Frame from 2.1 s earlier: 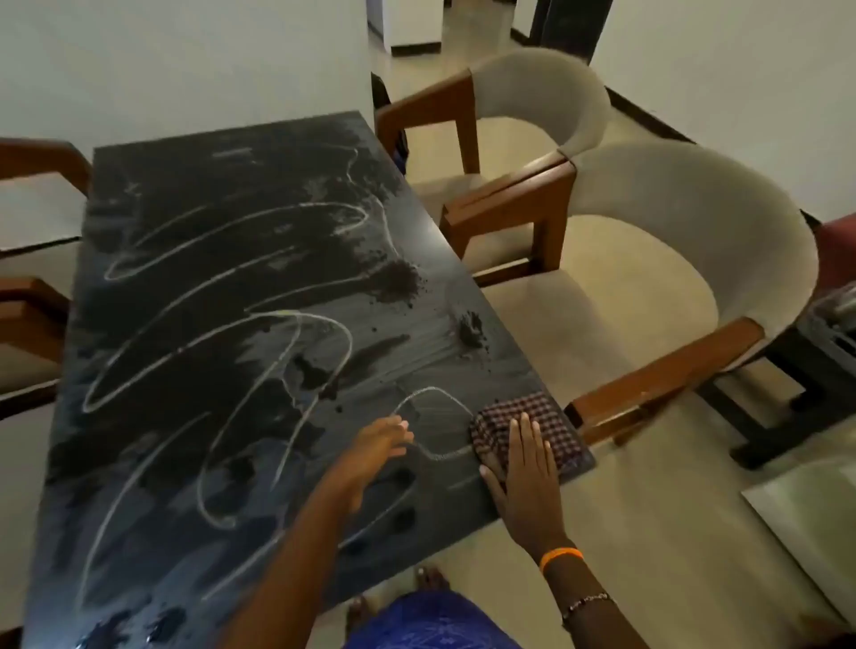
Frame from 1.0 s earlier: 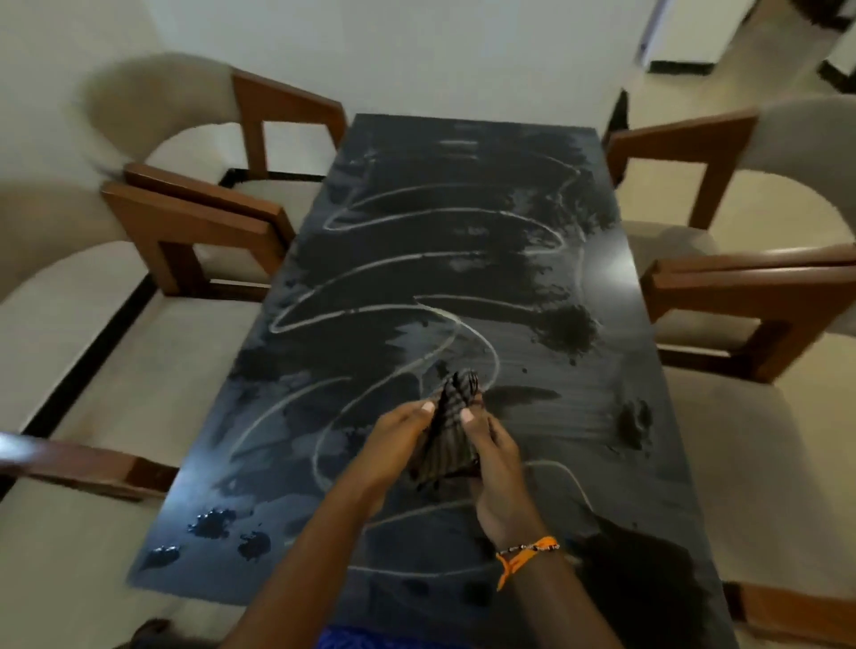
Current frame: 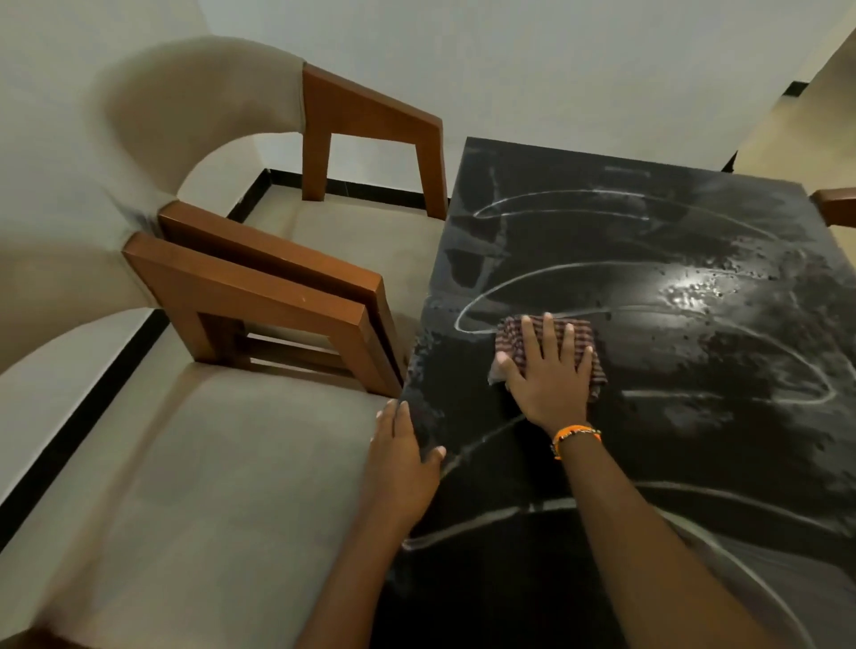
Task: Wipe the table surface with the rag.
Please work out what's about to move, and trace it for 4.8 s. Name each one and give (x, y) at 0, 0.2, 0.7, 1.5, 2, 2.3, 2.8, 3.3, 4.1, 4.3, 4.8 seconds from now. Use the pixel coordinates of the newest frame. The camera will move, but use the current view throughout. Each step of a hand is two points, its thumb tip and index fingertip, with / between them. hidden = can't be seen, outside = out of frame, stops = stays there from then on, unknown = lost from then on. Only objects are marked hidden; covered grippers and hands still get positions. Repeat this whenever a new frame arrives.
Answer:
maroon checkered rag: (547, 357) (459, 325) (658, 333) (567, 318) outside outside (786, 394) outside (435, 378) (498, 390) (625, 428)
left hand: (443, 439)/(402, 388) (449, 443)/(400, 383) (472, 451)/(431, 373) (585, 460)/(548, 372) (741, 525)/(705, 418) (738, 527)/(704, 419) (739, 533)/(704, 422) (749, 523)/(704, 420) (439, 508)/(371, 445) (456, 512)/(382, 448) (468, 531)/(381, 445)
right hand: (503, 355)/(527, 315) (416, 334)/(434, 291) (621, 335)/(643, 301) (534, 334)/(534, 296) outside outside (752, 410)/(748, 367) (832, 435)/outside (399, 406)/(400, 359) (467, 415)/(464, 368) (573, 428)/(600, 387)

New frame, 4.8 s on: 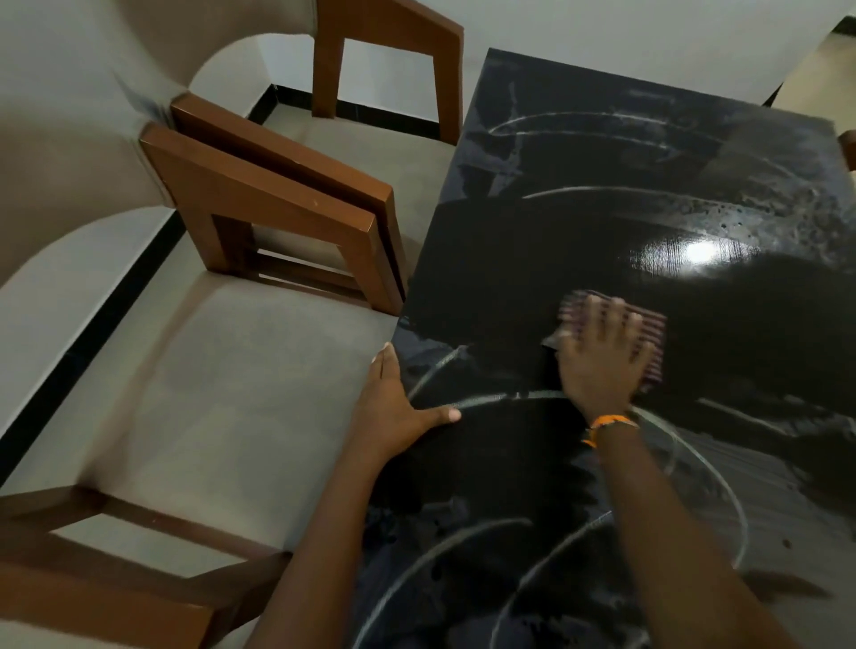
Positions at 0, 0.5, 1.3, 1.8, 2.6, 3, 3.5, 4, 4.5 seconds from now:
maroon checkered rag: (610, 337) (452, 341) (462, 360) (691, 414) (699, 370) (825, 379) outside outside (693, 476)
left hand: (458, 408)/(385, 336) (440, 451)/(373, 376) (452, 460)/(372, 377) (640, 502)/(583, 408) (701, 536)/(669, 435) (747, 548)/(723, 449) (766, 563)/(748, 468) (773, 567)/(749, 472) (596, 522)/(578, 459)
right hand: (563, 335)/(592, 301) (423, 369)/(423, 322) (424, 377)/(435, 327) (652, 437)/(654, 386) (660, 381)/(674, 336) (783, 390)/(793, 347) outside outside (639, 484)/(664, 430)

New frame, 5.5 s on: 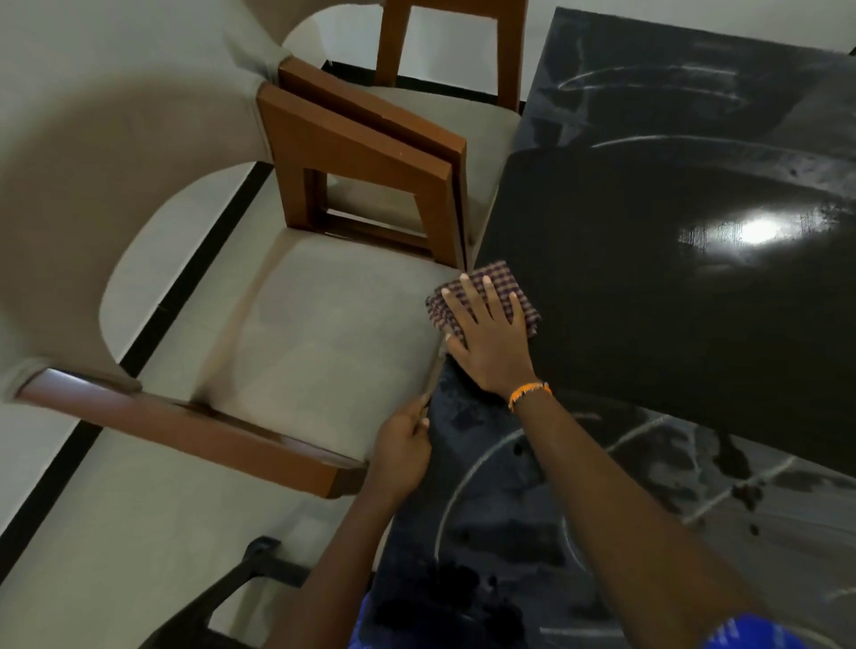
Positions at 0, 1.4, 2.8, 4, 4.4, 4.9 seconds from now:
maroon checkered rag: (481, 306) (460, 416) (833, 523) outside outside outside
left hand: (421, 414)/(439, 387) (397, 464)/(412, 439) (701, 527)/(676, 455) (848, 631)/(846, 544) outside/(851, 568) (773, 637)/(772, 557)
right hand: (449, 336)/(448, 291) (428, 450)/(426, 398) (791, 544)/(796, 490) outside outside outside

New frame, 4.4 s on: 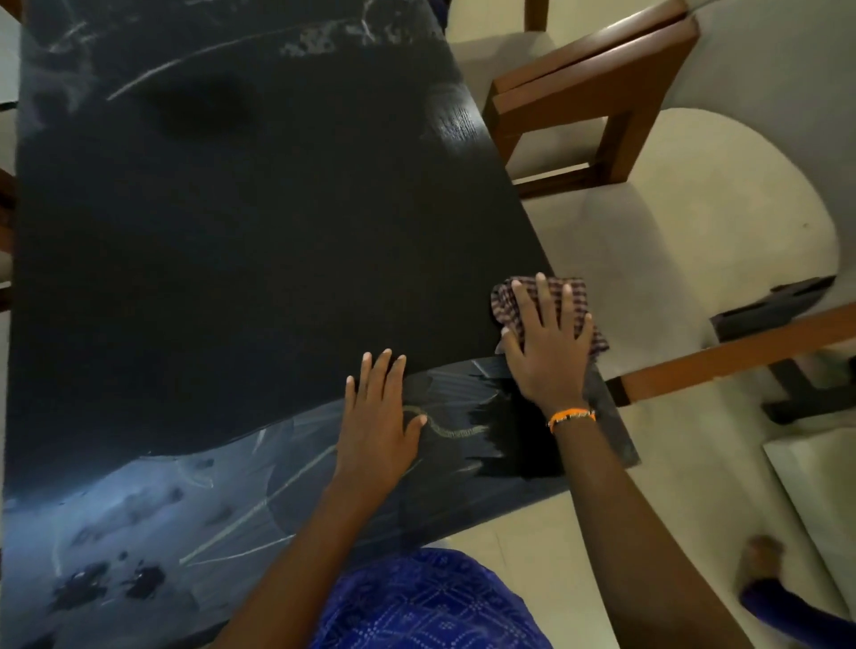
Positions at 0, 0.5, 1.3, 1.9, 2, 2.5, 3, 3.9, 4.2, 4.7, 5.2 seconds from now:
maroon checkered rag: (547, 318) (520, 358) (189, 409) (228, 401) (140, 434) (47, 404) (36, 598) (55, 601) (66, 620) (418, 506) (216, 562)
left hand: (421, 406)/(398, 348) (366, 434)/(340, 378) (158, 520)/(106, 480) (59, 557)/(7, 520) (25, 581)/outside outside/(6, 616) outside outside/(49, 644) outside outside outside/(210, 639)
right hand: (507, 331)/(518, 285) (468, 364)/(487, 315) (162, 451)/(130, 404) (184, 425)/(189, 365) (97, 467)/(93, 406) (12, 444)/outside outside outside outside (381, 526)/(386, 464) (172, 605)/(159, 542)

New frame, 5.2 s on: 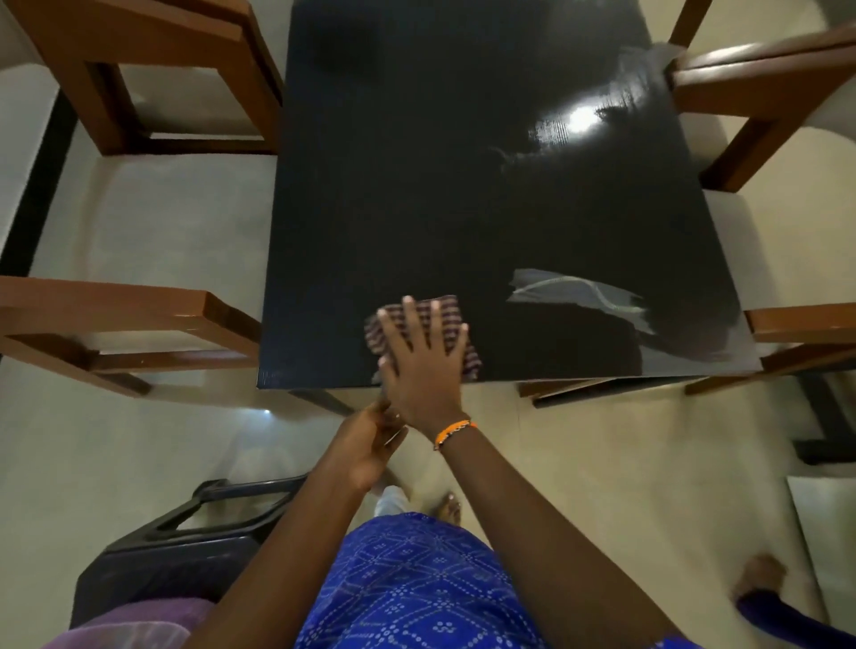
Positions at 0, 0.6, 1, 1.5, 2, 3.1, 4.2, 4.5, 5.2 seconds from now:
maroon checkered rag: (423, 341) (643, 319) (537, 298) (536, 273) (738, 296) (726, 352) (388, 401) (263, 405) (309, 372)
left hand: (394, 414)/(408, 395) (454, 410)/(475, 380) (459, 401)/(480, 385) (522, 405)/(531, 383) (591, 399)/(594, 382) (596, 416)/(603, 383) (352, 444)/(369, 437) (246, 493)/(268, 487) (291, 469)/(293, 441)
right hand: (384, 362)/(384, 314) (611, 317)/(627, 284) (502, 293)/(521, 255) (510, 296)/(500, 256) (715, 301)/(723, 269) (692, 384)/(690, 336) (381, 411)/(410, 373) (253, 416)/(285, 377) (307, 419)/(253, 384)

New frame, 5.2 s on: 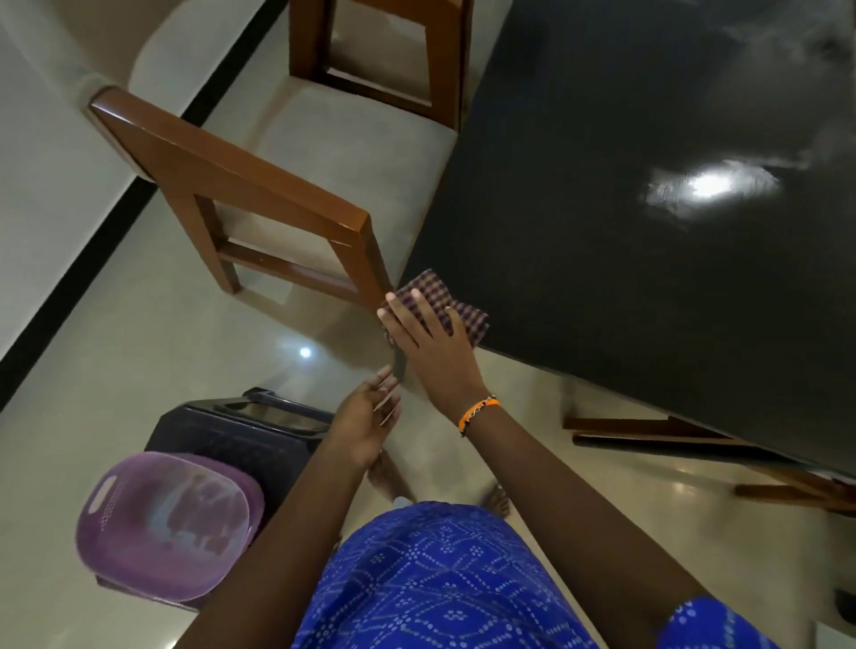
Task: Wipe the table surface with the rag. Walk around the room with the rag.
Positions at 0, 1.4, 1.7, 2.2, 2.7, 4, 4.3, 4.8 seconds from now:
maroon checkered rag: (435, 313) outside (848, 432) (688, 352) (491, 288) (266, 219) (194, 190) (9, 162)
left hand: (388, 391)/(393, 369) (675, 443)/(689, 427) (657, 438)/(659, 420) (560, 403)/(556, 373) (393, 354)/(394, 319) (241, 182)/(283, 187) (161, 162)/(192, 166) outside
right hand: (415, 355)/(388, 304) outside (807, 407)/(840, 385) (644, 337)/(683, 306) (441, 290)/(475, 247) (251, 197)/(241, 173) (215, 143)/(216, 110) (9, 143)/(23, 145)

